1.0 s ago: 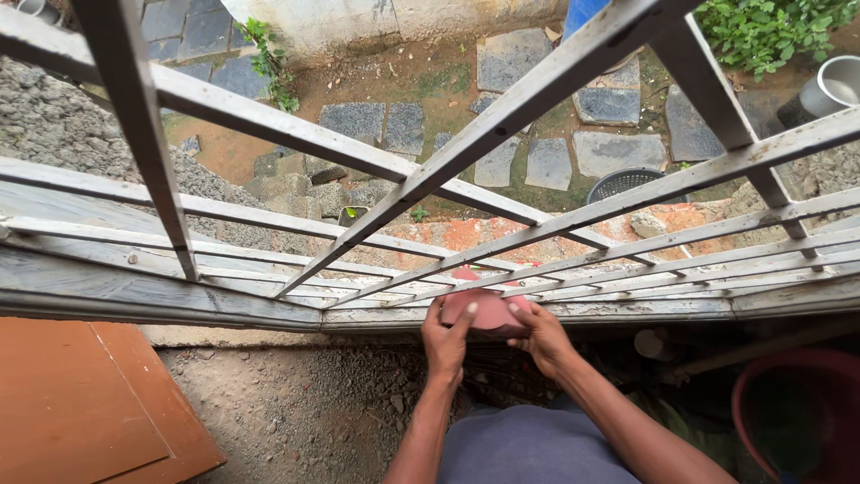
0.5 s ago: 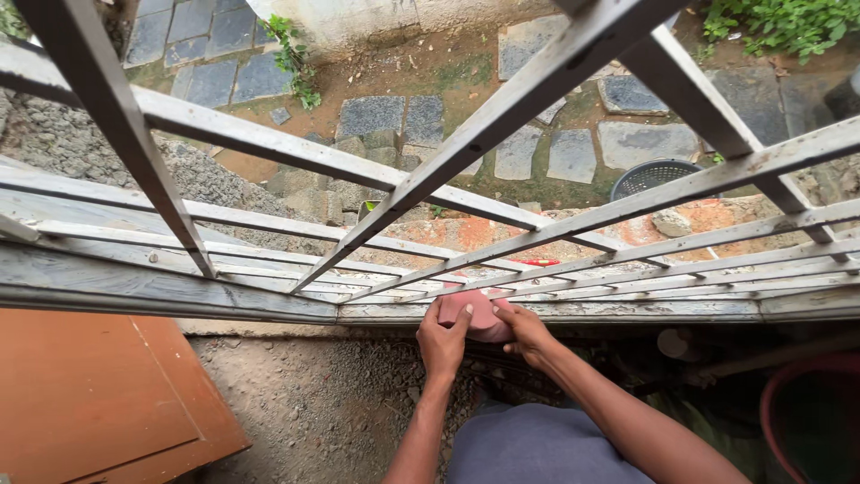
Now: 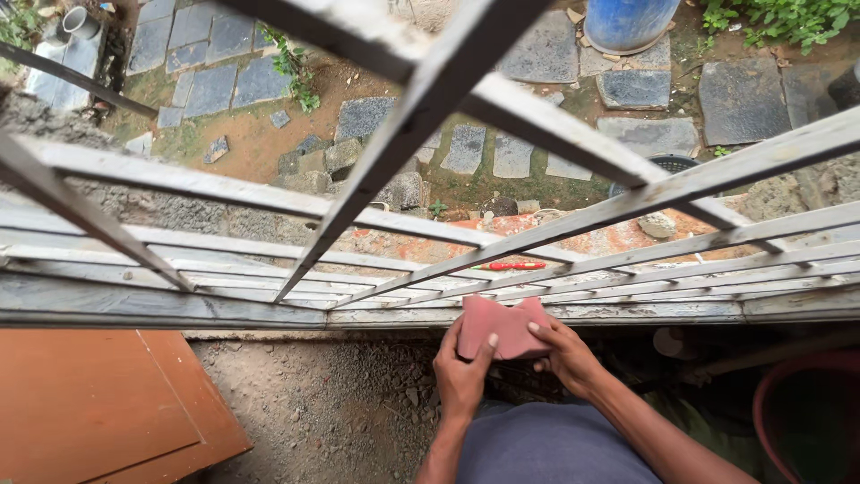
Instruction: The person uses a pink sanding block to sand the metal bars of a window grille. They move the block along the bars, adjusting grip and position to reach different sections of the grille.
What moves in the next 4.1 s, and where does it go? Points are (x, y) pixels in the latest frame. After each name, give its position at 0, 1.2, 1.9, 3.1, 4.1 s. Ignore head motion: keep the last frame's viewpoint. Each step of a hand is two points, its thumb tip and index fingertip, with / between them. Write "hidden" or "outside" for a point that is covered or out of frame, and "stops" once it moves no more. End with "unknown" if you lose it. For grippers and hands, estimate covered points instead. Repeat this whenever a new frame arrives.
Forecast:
pink sanding block: (503, 328) (513, 296) (583, 313) (556, 303) (662, 296)
left hand: (495, 335)/(467, 314) (514, 291)/(499, 278) (599, 339)/(547, 278) (579, 310)/(538, 274) (696, 335)/(639, 256)
right hand: (535, 323)/(522, 316) (537, 288)/(529, 284) (618, 301)/(596, 290) (589, 294)/(574, 289) (713, 291)/(682, 268)

